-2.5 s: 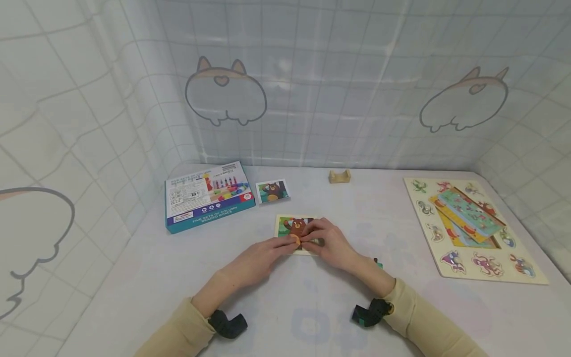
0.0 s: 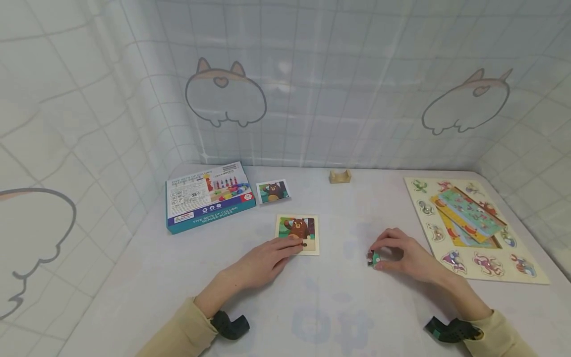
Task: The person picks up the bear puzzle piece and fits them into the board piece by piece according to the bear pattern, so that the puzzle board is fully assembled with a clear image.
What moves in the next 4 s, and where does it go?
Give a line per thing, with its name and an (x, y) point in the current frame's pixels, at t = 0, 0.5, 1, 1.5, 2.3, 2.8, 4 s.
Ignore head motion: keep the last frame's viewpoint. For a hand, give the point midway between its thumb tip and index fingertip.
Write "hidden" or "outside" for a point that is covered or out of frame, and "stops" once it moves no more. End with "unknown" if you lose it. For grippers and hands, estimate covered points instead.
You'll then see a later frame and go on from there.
green and brown jigsaw piece: (374, 259) (373, 255) (359, 248) (322, 244) (312, 241) stops
right hand: (367, 263) (366, 260) (354, 251) (316, 246) (301, 246) stops

